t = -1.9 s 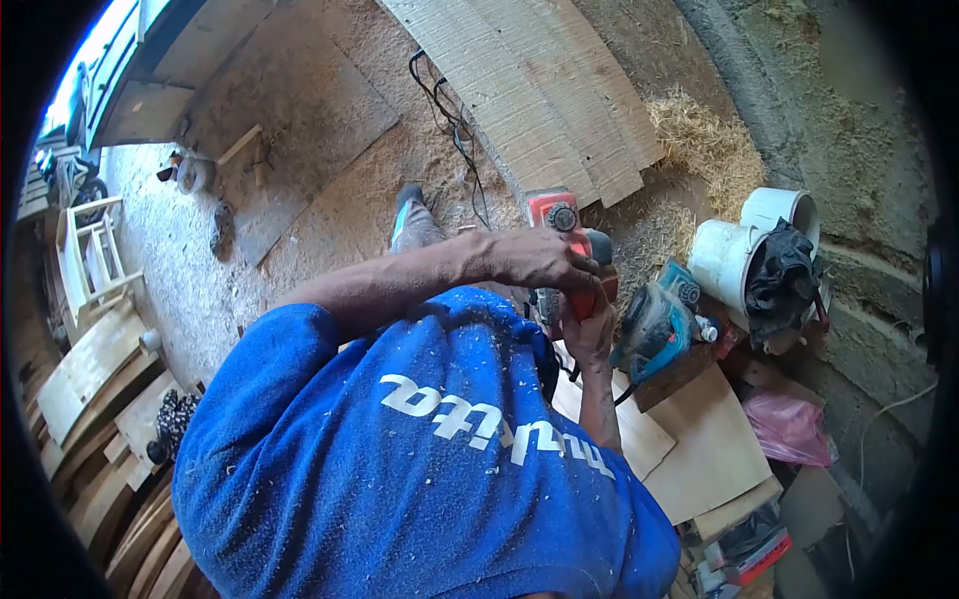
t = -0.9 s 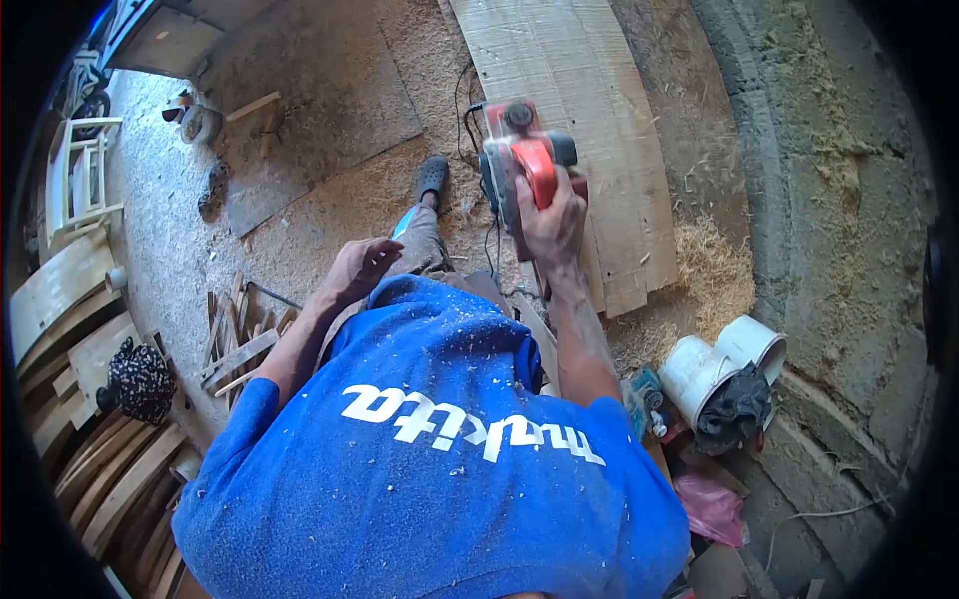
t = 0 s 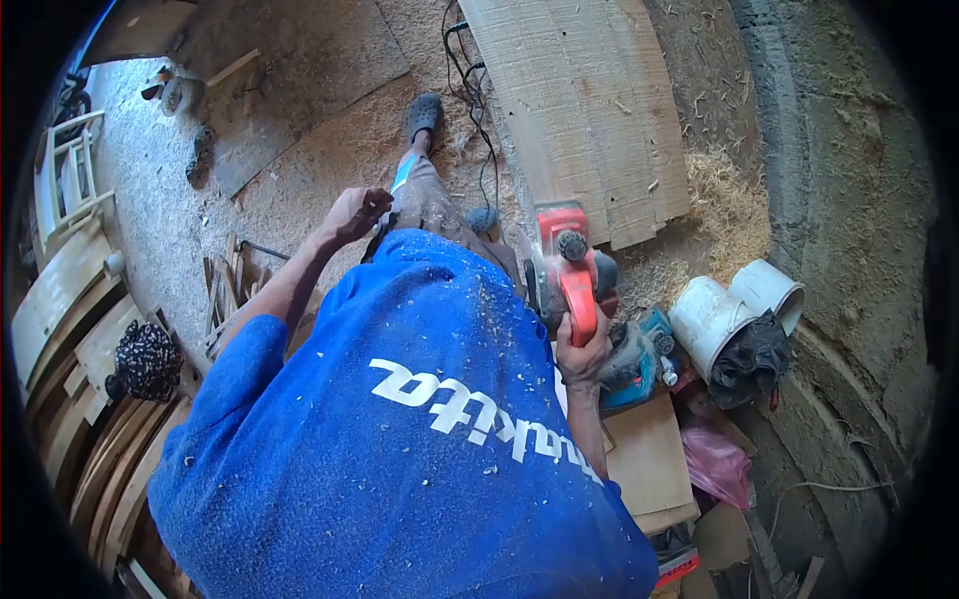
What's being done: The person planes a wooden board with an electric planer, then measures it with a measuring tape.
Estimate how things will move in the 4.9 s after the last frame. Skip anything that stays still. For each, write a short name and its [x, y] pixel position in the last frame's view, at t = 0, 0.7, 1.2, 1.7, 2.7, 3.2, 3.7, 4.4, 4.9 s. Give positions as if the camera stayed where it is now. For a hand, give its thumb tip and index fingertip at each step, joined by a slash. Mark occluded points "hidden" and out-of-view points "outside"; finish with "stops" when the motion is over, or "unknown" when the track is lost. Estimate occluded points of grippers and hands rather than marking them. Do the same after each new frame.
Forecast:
red and grey corded electric planer: [569, 274] [493, 11] [593, 250] [610, 274] outside [619, 220] outside [606, 108] [597, 60]
left hand: [386, 202]/[388, 198] [333, 85]/[331, 75] outside [500, 28]/[460, 7] outside outside outside [422, 86]/[404, 72] [412, 95]/[409, 83]
right hand: [564, 311]/[588, 294] [494, 23]/[517, 9] [589, 285]/[618, 274] [601, 309]/[626, 298] outside [616, 253]/[634, 238] outside [611, 131]/[630, 117] [601, 81]/[615, 71]

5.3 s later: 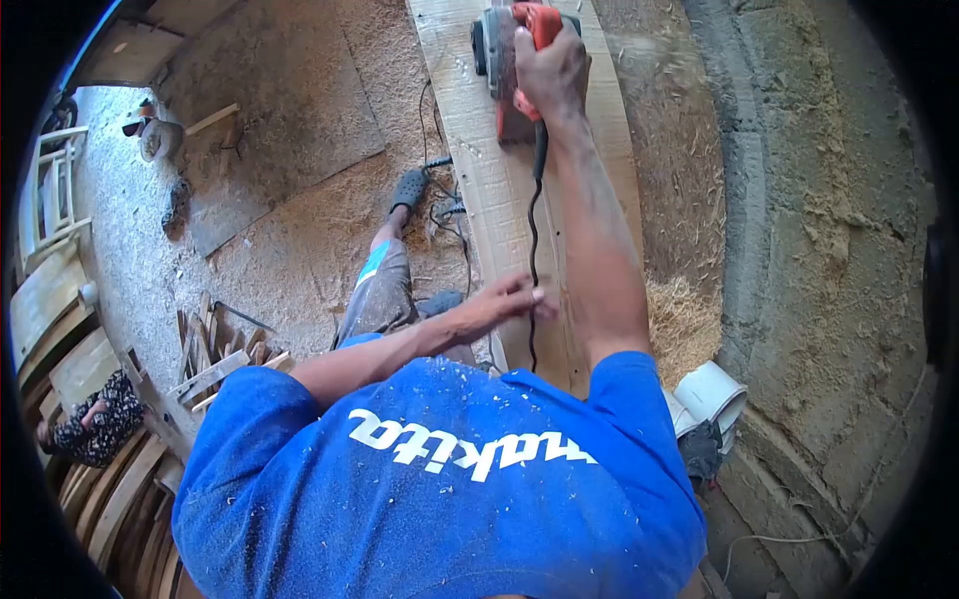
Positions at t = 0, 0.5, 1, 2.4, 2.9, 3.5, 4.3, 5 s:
red and grey corded electric planer: [520, 48] [563, 175] [602, 319] [604, 255] outside [583, 297] outside [583, 360]
left hand: [536, 296]/[544, 284] [485, 409]/[482, 414] [430, 335]/[438, 333] [478, 129]/[485, 96] [467, 122]/[479, 96] [478, 116]/[481, 93] [472, 109]/[473, 89] [502, 189]/[517, 160]
right hand: [520, 28]/[536, 19] [572, 187]/[593, 164] [602, 347]/[617, 334] [606, 287]/[619, 274] outside [582, 324]/[595, 312] outside [576, 391]/[592, 381]

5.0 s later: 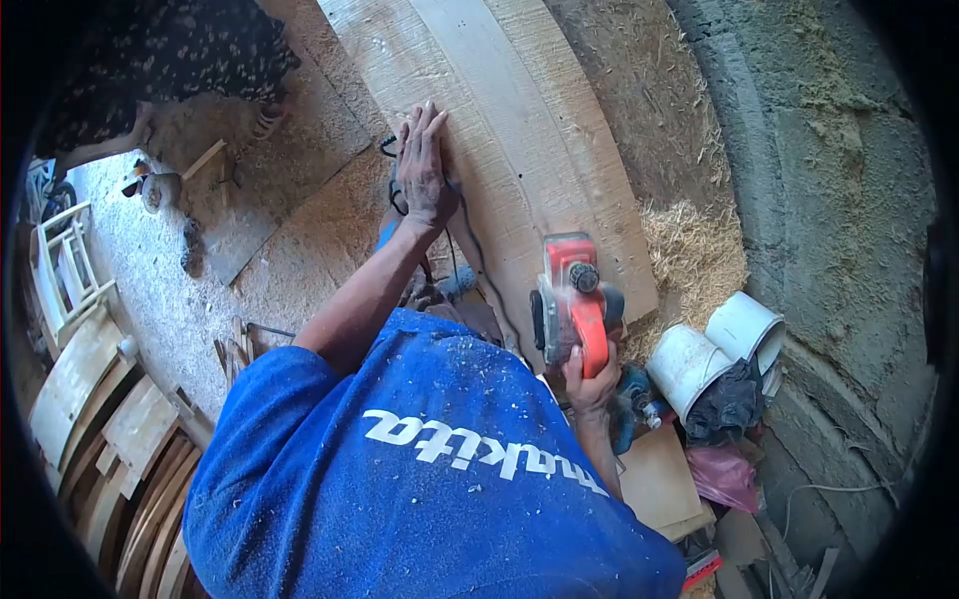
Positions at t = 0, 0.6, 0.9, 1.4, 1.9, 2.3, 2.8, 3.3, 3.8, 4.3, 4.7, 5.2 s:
red and grey corded electric planer: [577, 307] [496, 1] [508, 11] [609, 289] [555, 13] outside [606, 280] [533, 15] outside [638, 281] [641, 190] [549, 27]
left hand: [438, 144]/[443, 111] [434, 144]/[436, 110] [422, 126]/[425, 105] [479, 119]/[466, 83] [477, 118]/[465, 81] [476, 106]/[463, 75] [484, 113]/[472, 79] [482, 112]/[468, 76] [476, 107]/[463, 71] [504, 123]/[499, 87] [509, 122]/[502, 86] [493, 114]/[479, 77]
right hand: [575, 342]/[591, 329] outside outside [611, 327]/[628, 310] [561, 3]/outside outside [607, 320]/[623, 304] [535, 6]/outside outside [640, 308]/[654, 295] [647, 215]/[654, 200] outside

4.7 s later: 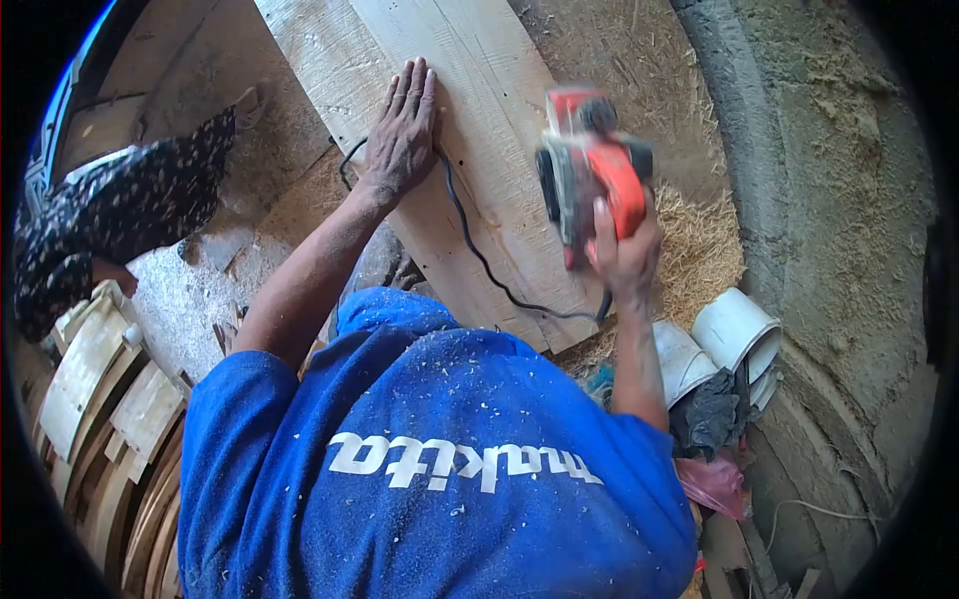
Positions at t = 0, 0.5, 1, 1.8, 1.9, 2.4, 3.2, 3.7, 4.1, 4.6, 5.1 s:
red and grey corded electric planer: [593, 177] outside [520, 266] outside outside [488, 284] outside [406, 270] [421, 315] [243, 58] [245, 64]
left hand: [440, 107]/[430, 69] [420, 100]/[402, 62] [364, 121]/[343, 90] [349, 125]/[328, 91] [337, 125]/[318, 92] [322, 113]/[303, 94] [312, 116]/[294, 93] [282, 237]/[269, 219] [310, 259]/[297, 237] [254, 244]/[247, 233] [254, 254]/[249, 247]
right hand: [599, 207]/[612, 188] outside [522, 305]/[542, 284] outside outside [488, 323]/[509, 302] outside [413, 304]/[430, 276] [426, 351]/[440, 328] [230, 52]/[250, 31] [240, 65]/[261, 31]

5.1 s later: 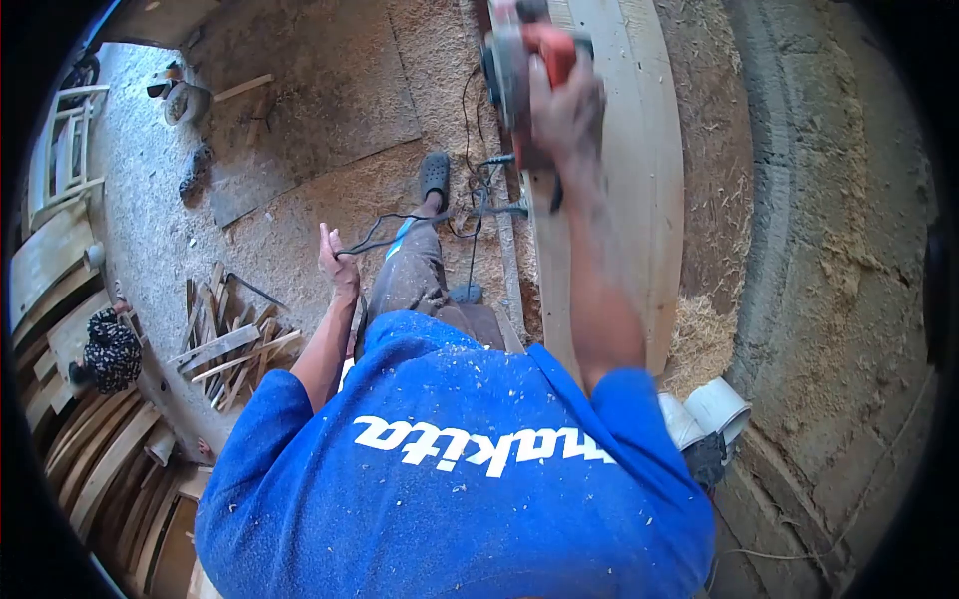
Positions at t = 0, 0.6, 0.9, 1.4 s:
red and grey corded electric planer: [532, 67] [575, 256] [570, 78] [543, 0]
left hand: [333, 234]/[323, 223] [385, 248]/[377, 231] [357, 241]/[346, 227] [353, 226]/[344, 213]
right hand: [534, 66]/[564, 52] [573, 284]/[587, 273] [575, 67]/[593, 63] outside

